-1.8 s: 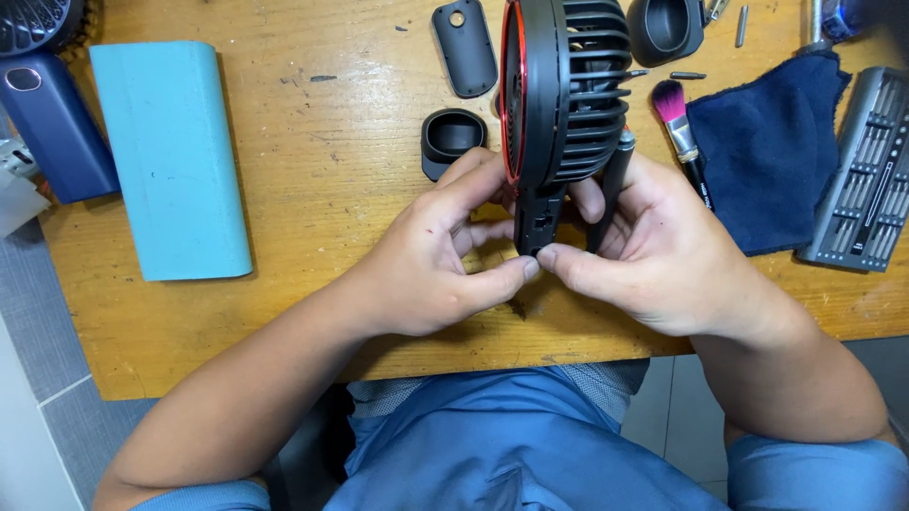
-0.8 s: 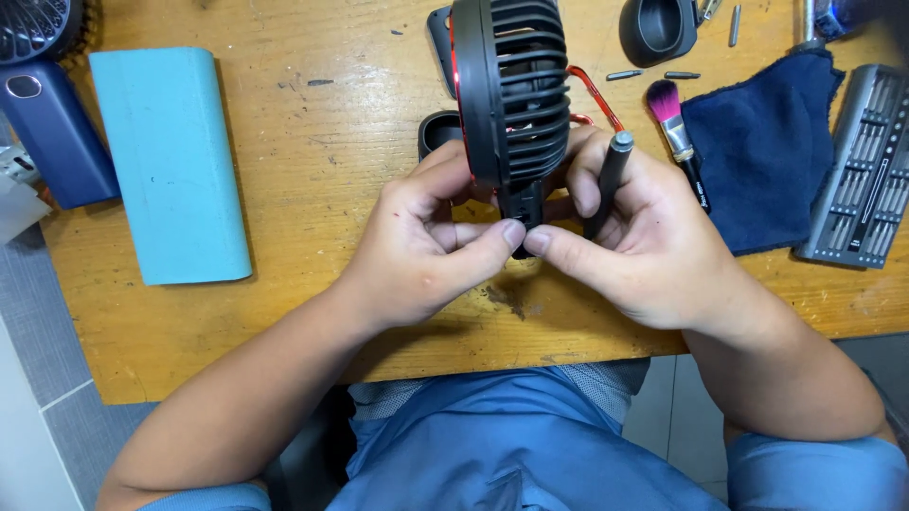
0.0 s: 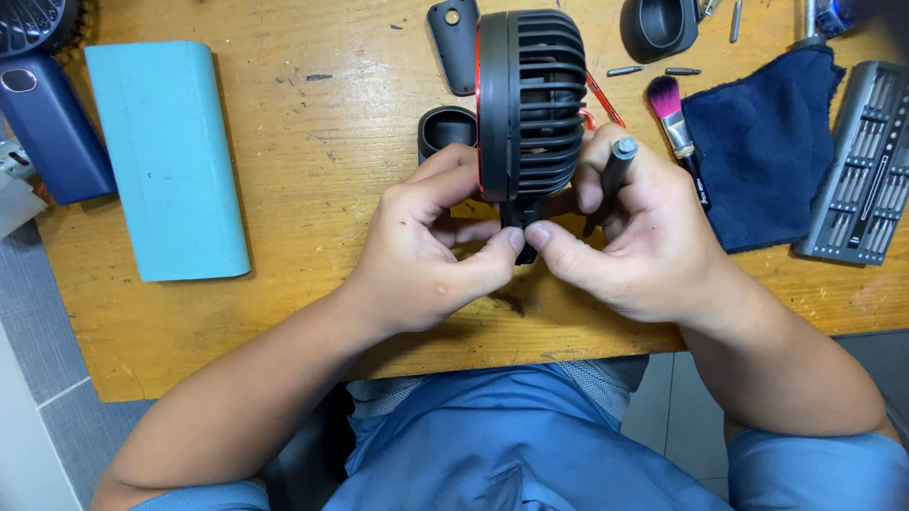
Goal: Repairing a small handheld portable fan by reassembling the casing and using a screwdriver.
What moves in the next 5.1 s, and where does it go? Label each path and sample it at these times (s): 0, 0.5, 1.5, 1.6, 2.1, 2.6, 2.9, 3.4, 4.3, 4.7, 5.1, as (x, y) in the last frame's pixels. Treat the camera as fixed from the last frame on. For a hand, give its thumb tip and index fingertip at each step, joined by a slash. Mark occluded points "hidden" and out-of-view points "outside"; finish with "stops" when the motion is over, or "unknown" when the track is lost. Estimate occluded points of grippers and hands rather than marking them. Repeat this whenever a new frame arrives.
black and red handheld fan: (525, 131) (477, 112) (415, 100) (416, 97) (424, 102) (426, 105) (412, 99) (449, 120) (452, 113) stops
grey precision screwdriver: (611, 182) (708, 143) (655, 267) (657, 267) (649, 257) (650, 207) (638, 215) (661, 229) (653, 255) (654, 244) (653, 241)
left hand: (509, 242)/(528, 192) (485, 222)/(501, 131) (449, 163)/(471, 126) (446, 160)/(470, 127) (457, 180)/(483, 126) (460, 185)/(482, 128) (444, 172)/(467, 113) (450, 248)/(503, 153) (472, 229)/(484, 169) (475, 230)/(490, 163) (471, 227)/(488, 159)
right hand: (544, 236)/(581, 200) (673, 140)/(668, 149) (623, 305)/(630, 235) (625, 303)/(635, 234) (616, 293)/(623, 224) (647, 229)/(632, 190) (612, 233)/(624, 189) (666, 281)/(669, 226) (600, 258)/(626, 223) (601, 261)/(632, 208) (599, 274)/(632, 204)

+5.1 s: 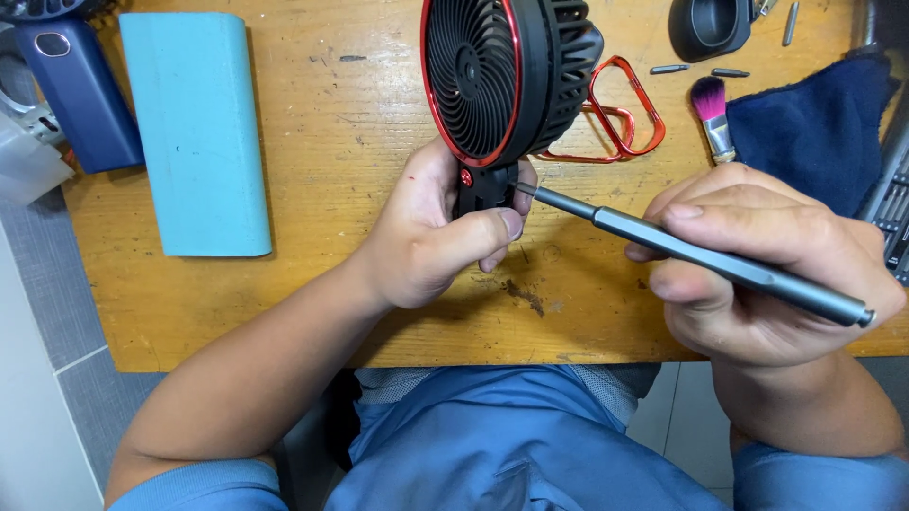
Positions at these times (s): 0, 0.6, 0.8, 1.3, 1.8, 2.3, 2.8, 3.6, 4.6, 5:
black and red handheld fan: (497, 104) (479, 102) (478, 101) (479, 94) (487, 94) (488, 92) (476, 83) (472, 74) (501, 60) (499, 62)
grey precision screwdriver: (696, 253) (680, 290) (663, 293) (659, 276) (678, 269) (673, 271) (684, 253) (766, 206) (654, 255) (656, 252)
left hand: (504, 225)/(528, 157) (458, 199)/(537, 129) (459, 189)/(534, 129) (480, 180)/(529, 104) (490, 188)/(519, 111) (492, 182)/(528, 109) (421, 125)/(513, 94) (527, 196)/(518, 125) (531, 172)/(505, 111) (520, 169)/(504, 110)
right hand: (635, 282)/(676, 214) (621, 307)/(650, 254) (605, 312)/(633, 261) (598, 276)/(623, 247) (606, 285)/(646, 235) (607, 285)/(645, 236) (625, 261)/(665, 217) (787, 247)/(808, 184) (616, 244)/(644, 230) (616, 246)/(643, 227)

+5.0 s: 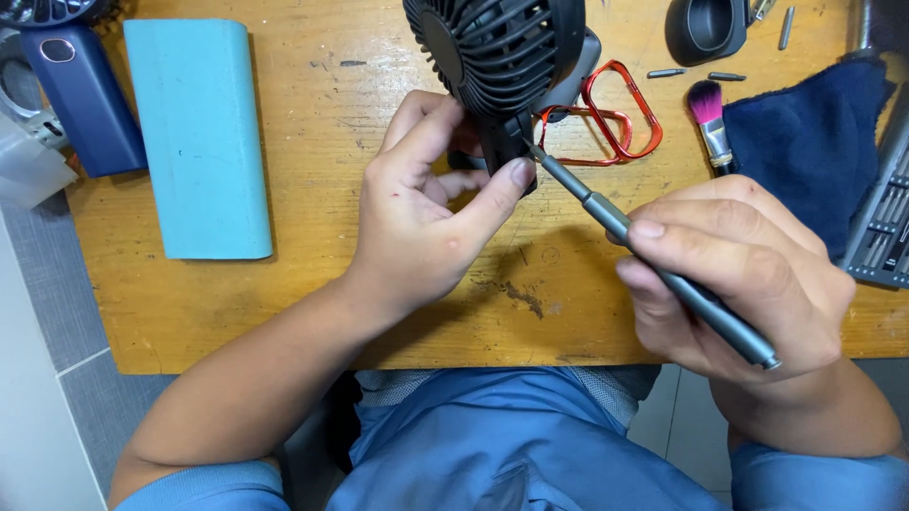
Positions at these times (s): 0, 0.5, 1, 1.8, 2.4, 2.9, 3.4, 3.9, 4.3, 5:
black and red handheld fan: (497, 68) (463, 59) (456, 66) (457, 72) (426, 57) (428, 62) (407, 58) (391, 67) (404, 75) (450, 78)
grey precision screwdriver: (653, 255) (694, 274) (647, 282) (676, 246) (659, 290) (631, 295) (592, 288) (646, 269) (626, 280) (633, 292)
left hand: (518, 174)/(502, 116) (499, 153)/(500, 80) (505, 156)/(489, 82) (499, 162)/(490, 105) (447, 118)/(471, 96) (431, 108)/(481, 84) (418, 106)/(462, 81) (477, 147)/(458, 67) (496, 169)/(465, 104) (505, 174)/(480, 110)
right hand: (614, 251)/(641, 232) (652, 265)/(691, 235) (608, 282)/(637, 254) (630, 245)/(651, 220) (619, 288)/(652, 261) (603, 308)/(624, 289) (564, 293)/(579, 283) (623, 271)/(641, 249) (596, 286)/(611, 262) (596, 285)/(621, 262)

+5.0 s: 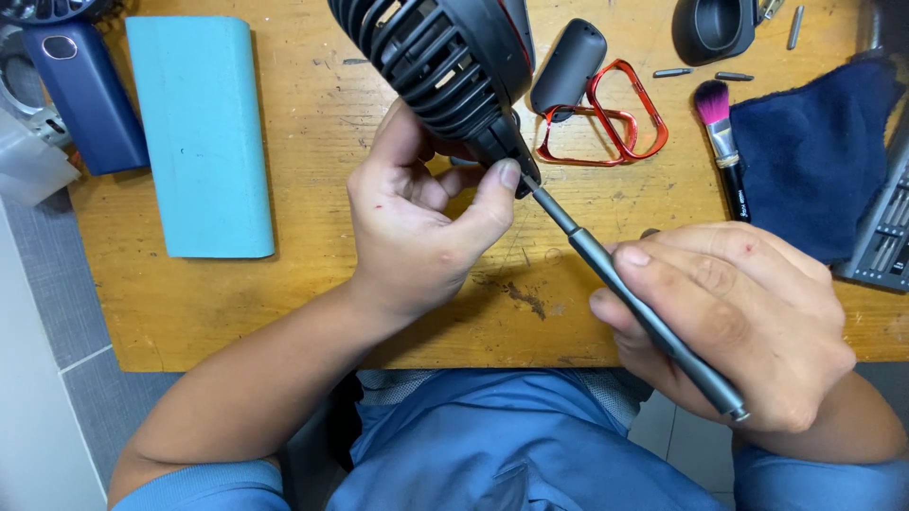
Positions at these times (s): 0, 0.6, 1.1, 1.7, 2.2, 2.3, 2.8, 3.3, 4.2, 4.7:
black and red handheld fan: (452, 78) (476, 88) (492, 85) (504, 90) (470, 57) (486, 64) (487, 79) (432, 43) (433, 43) (461, 45)
grey precision screwdriver: (633, 295) (649, 288) (655, 291) (656, 298) (613, 287) (617, 287) (631, 282) (677, 283) (608, 269) (645, 246)
left hand: (506, 175)/(482, 111) (517, 190)/(503, 127) (515, 187)/(495, 130) (513, 197)/(494, 138) (499, 192)/(497, 123) (505, 193)/(493, 132) (507, 203)/(500, 125) (477, 158)/(476, 95) (496, 151)/(461, 78) (507, 157)/(481, 104)
right hand: (597, 288)/(622, 265) (623, 281)/(638, 255) (616, 276)/(637, 252) (604, 289)/(638, 261) (587, 287)/(598, 272) (590, 288)/(605, 269) (598, 297)/(620, 256) (660, 292)/(693, 249) (581, 263)/(600, 243) (604, 250)/(632, 220)

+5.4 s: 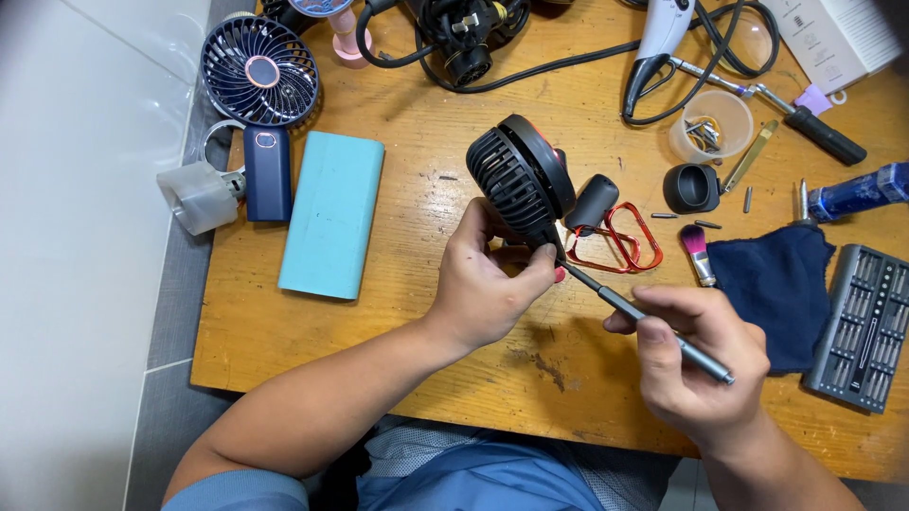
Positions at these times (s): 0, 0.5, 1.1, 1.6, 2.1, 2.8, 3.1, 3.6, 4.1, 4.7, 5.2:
black and red handheld fan: (523, 186) (512, 183) (487, 170) (486, 171) (493, 174) (489, 176) (488, 172) (490, 172) (480, 175) (518, 180) (532, 195)
grey precision screwdriver: (646, 321) (633, 322) (643, 327) (645, 332) (638, 329) (639, 334) (635, 333) (619, 335) (591, 336) (673, 345) (659, 356)
left hand: (549, 256)/(529, 218) (542, 250)/(521, 208) (518, 233)/(511, 195) (519, 233)/(515, 190) (520, 235)/(530, 209) (519, 232)/(530, 212) (514, 231)/(527, 204) (514, 229)/(525, 207) (511, 231)/(520, 203) (480, 227)/(551, 210) (479, 237)/(552, 250)
right hand: (639, 317)/(648, 291) (604, 342)/(630, 309) (628, 341)/(642, 311) (625, 342)/(638, 312) (620, 356)/(633, 311) (608, 344)/(624, 315) (606, 347)/(622, 313) (595, 346)/(608, 317) (574, 343)/(582, 327) (665, 369)/(670, 332) (643, 379)/(643, 334)

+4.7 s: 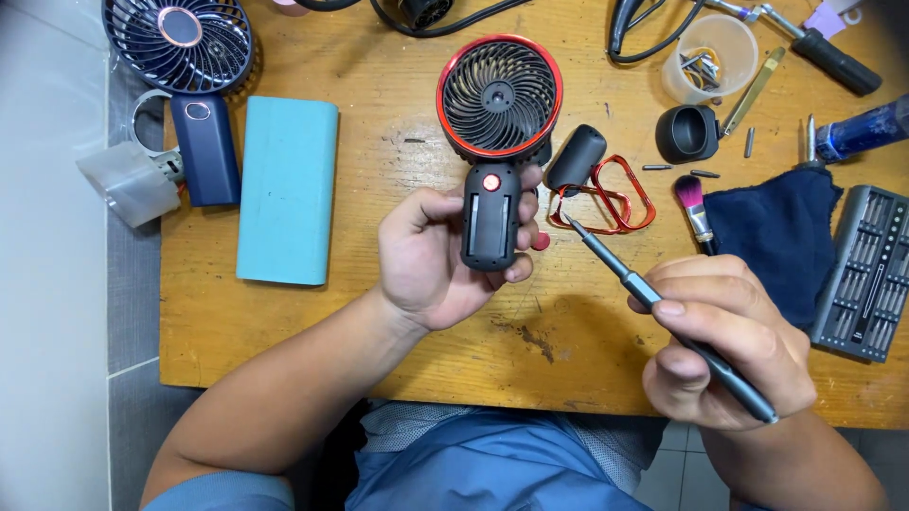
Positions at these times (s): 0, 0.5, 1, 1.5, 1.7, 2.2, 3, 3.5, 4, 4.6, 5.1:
black and red handheld fan: (496, 139) (511, 156) (526, 160) (520, 157) (506, 153) (504, 148) (508, 137) (497, 134) (473, 126) (477, 124) (464, 119)
grey precision screwdriver: (669, 317) (654, 329) (646, 321) (633, 319) (631, 297) (637, 275) (677, 244) (684, 247) (643, 233) (636, 235) (616, 258)
left hand: (456, 196)/(535, 171) (455, 207)/(536, 217) (464, 209)/(543, 222) (459, 207)/(541, 216) (452, 204)/(539, 204) (455, 203)/(535, 189) (470, 192)/(536, 168) (468, 191)/(524, 173) (443, 168)/(498, 144) (440, 167)/(498, 144) (427, 154)/(486, 130)
right hand: (660, 344)/(666, 303) (636, 354)/(636, 305) (629, 361)/(630, 296) (618, 349)/(617, 294) (629, 320)/(621, 274) (647, 303)/(622, 252) (697, 261)/(702, 232) (714, 275)/(713, 232) (668, 270)/(656, 216) (642, 259)/(657, 230) (621, 281)/(641, 257)

